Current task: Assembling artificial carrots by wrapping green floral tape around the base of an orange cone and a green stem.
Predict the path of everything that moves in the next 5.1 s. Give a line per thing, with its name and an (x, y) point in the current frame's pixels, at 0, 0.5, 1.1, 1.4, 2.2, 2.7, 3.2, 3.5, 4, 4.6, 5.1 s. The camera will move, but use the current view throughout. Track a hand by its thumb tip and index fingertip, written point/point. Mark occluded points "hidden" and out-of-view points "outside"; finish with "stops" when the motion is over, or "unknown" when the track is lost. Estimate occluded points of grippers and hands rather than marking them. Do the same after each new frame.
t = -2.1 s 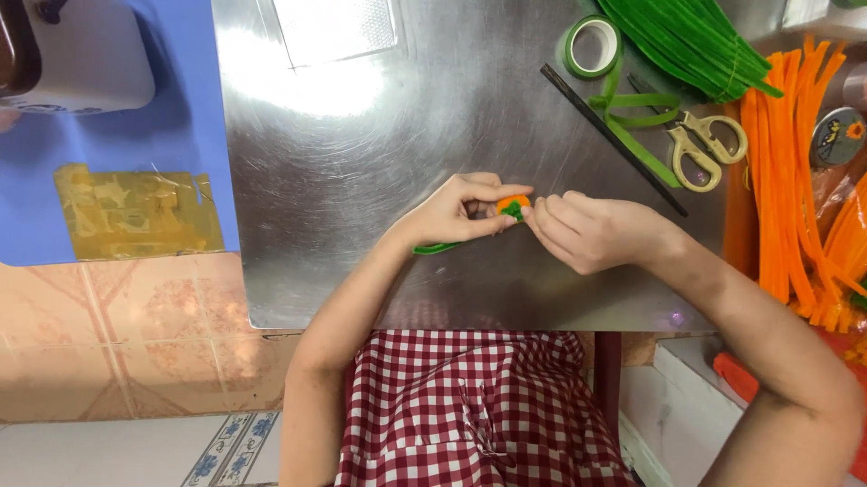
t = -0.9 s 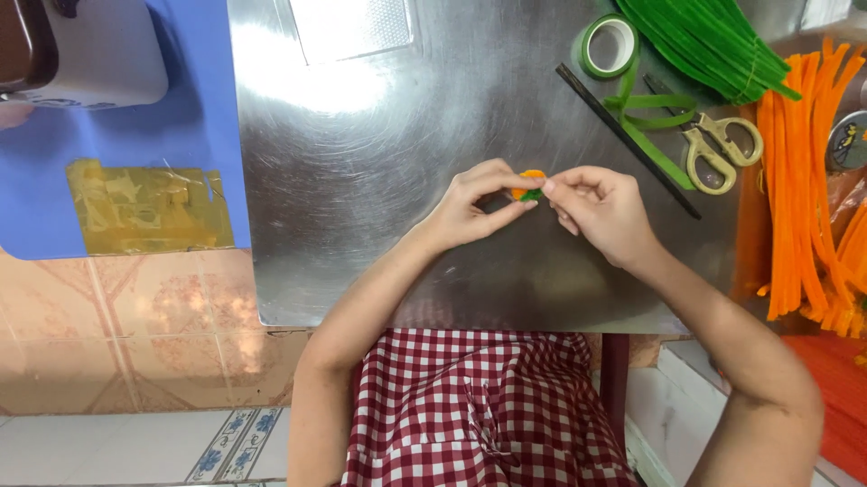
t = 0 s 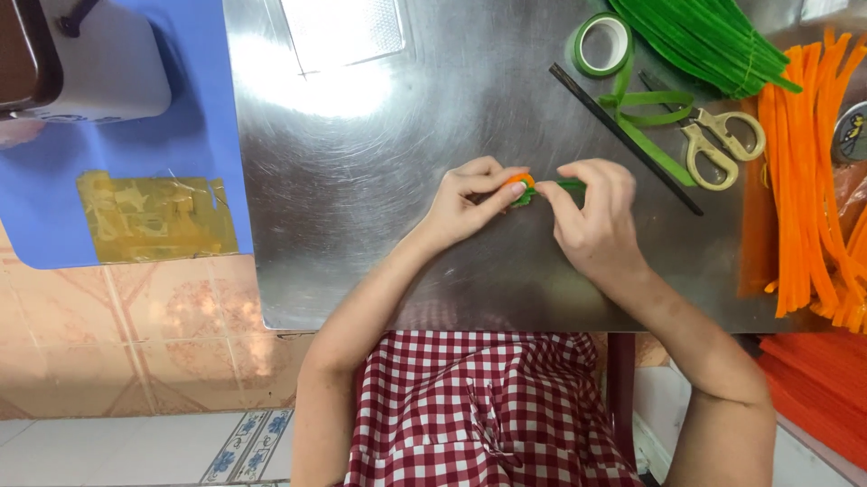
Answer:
orange pipe-cleaner carrot with green stem: (523, 189) (525, 182) (518, 197) (520, 214) (525, 199) (528, 199) (527, 169) (516, 166) (519, 166) (510, 185) (511, 176)
left hand: (522, 188)/(528, 168) (521, 185)/(527, 165) (517, 204)/(531, 174) (520, 226)/(538, 190) (526, 209)/(540, 182) (526, 211)/(542, 179) (524, 183)/(520, 174) (517, 175)/(510, 141) (518, 169)/(517, 165) (507, 176)/(516, 164) (509, 171)/(512, 156)
right hand: (549, 182)/(542, 180) (538, 185)/(547, 169) (532, 200)/(537, 189) (550, 215)/(537, 210) (543, 207)/(541, 210) (546, 210)/(544, 204) (533, 180)/(535, 164) (528, 183)/(531, 156) (522, 176)/(529, 166) (521, 187)/(524, 175) (522, 185)/(517, 179)

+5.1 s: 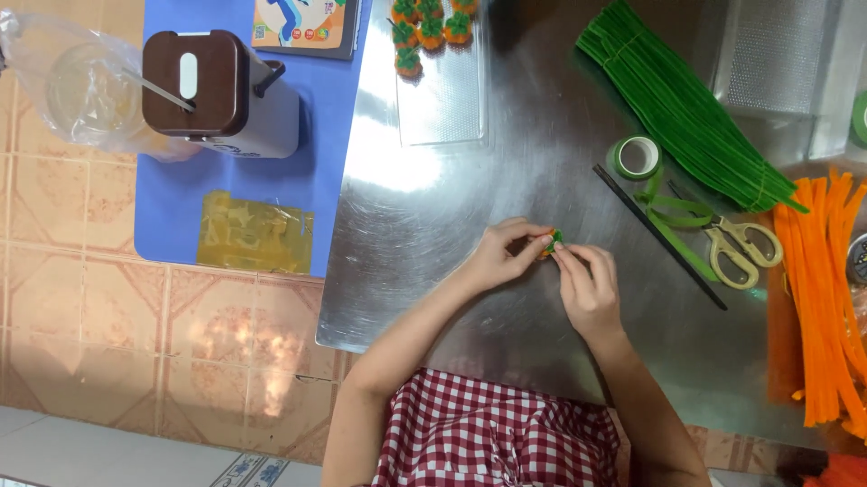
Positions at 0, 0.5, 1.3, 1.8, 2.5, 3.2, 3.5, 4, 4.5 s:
orange pipe-cleaner carrot with green stem: (551, 242) (545, 253) (543, 245) (545, 240) (548, 246) (550, 258) (553, 260) (550, 265) (549, 269)
left hand: (550, 238)/(554, 227) (541, 240)/(553, 235) (542, 257)/(554, 233) (546, 249)/(554, 228) (554, 256)/(561, 241) (549, 270)/(566, 253) (553, 267)/(563, 254) (556, 282)/(566, 260) (551, 281)/(563, 261)
right hand: (560, 250)/(557, 243) (567, 249)/(560, 245) (565, 248)/(555, 241) (556, 252)/(552, 243) (559, 251)/(557, 251) (559, 268)/(559, 261) (562, 269)/(563, 262) (565, 272)/(565, 268) (567, 279)/(564, 271)

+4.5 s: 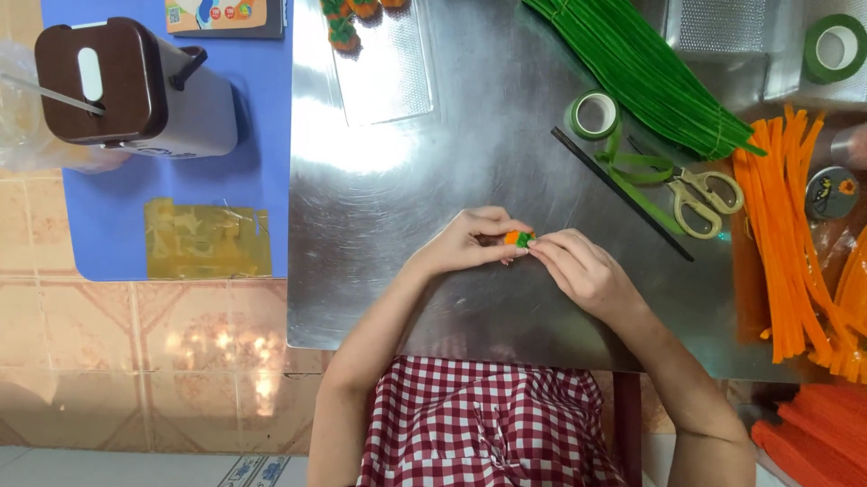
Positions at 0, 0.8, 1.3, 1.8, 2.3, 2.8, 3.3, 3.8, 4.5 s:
orange pipe-cleaner carrot with green stem: (519, 239) (525, 244) (530, 243) (512, 222) (532, 265) (530, 242) (513, 215) (501, 222) (512, 212)
left hand: (522, 251)/(533, 230) (533, 264)/(538, 215) (543, 252)/(538, 232) (528, 210)/(527, 234) (527, 255)/(530, 242) (521, 226)/(515, 238) (529, 216)/(524, 205) (501, 198)/(509, 176) (511, 214)/(525, 201)
right hand: (537, 248)/(533, 239) (533, 258)/(536, 253) (540, 252)/(540, 251) (523, 248)/(524, 239) (527, 261)/(523, 260) (527, 247)/(527, 244) (535, 229)/(530, 224) (513, 221)/(512, 207) (519, 218)/(522, 212)

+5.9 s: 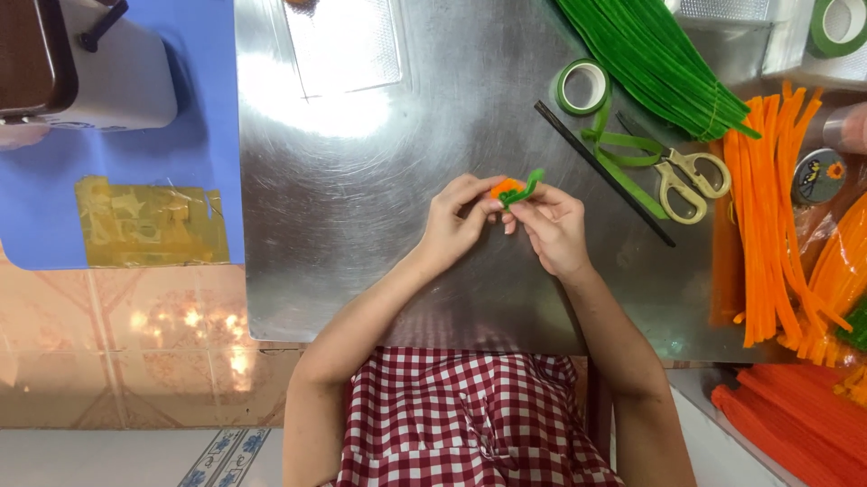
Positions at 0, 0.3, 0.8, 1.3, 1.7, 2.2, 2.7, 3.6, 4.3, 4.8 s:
orange pipe-cleaner carrot with green stem: (509, 191) (505, 190) (503, 191) (501, 188) (497, 190) (501, 207) (490, 206) (498, 213) (504, 199) (501, 186)
left hand: (501, 198)/(500, 174) (497, 192)/(500, 173) (495, 185)/(498, 172) (503, 196)/(510, 169) (501, 208)/(514, 184) (500, 219)/(507, 189) (496, 222)/(507, 193) (508, 226)/(513, 194) (498, 211)/(506, 177) (493, 201)/(489, 194)
right hand: (513, 203)/(512, 191) (509, 201)/(509, 192) (509, 195)/(504, 193) (514, 192)/(516, 185) (512, 202)/(514, 192) (502, 211)/(507, 206) (499, 208)/(500, 205) (508, 210)/(509, 209) (512, 205)/(520, 183) (504, 199)/(508, 188)

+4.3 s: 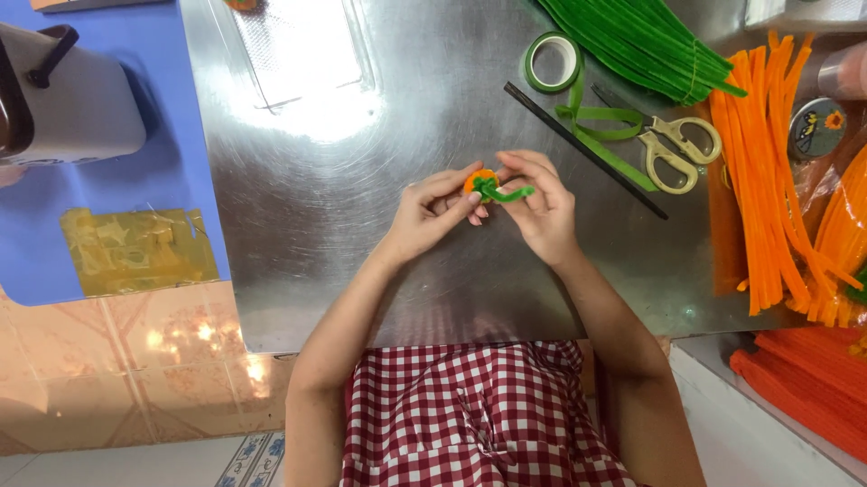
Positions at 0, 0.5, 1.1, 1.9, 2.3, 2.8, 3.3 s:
left hand: (477, 198)/(482, 162) (473, 188)/(469, 182) (478, 196)/(481, 192) (473, 181)/(475, 162) (472, 180)/(473, 168) (485, 195)/(486, 186) (482, 192)/(483, 188)

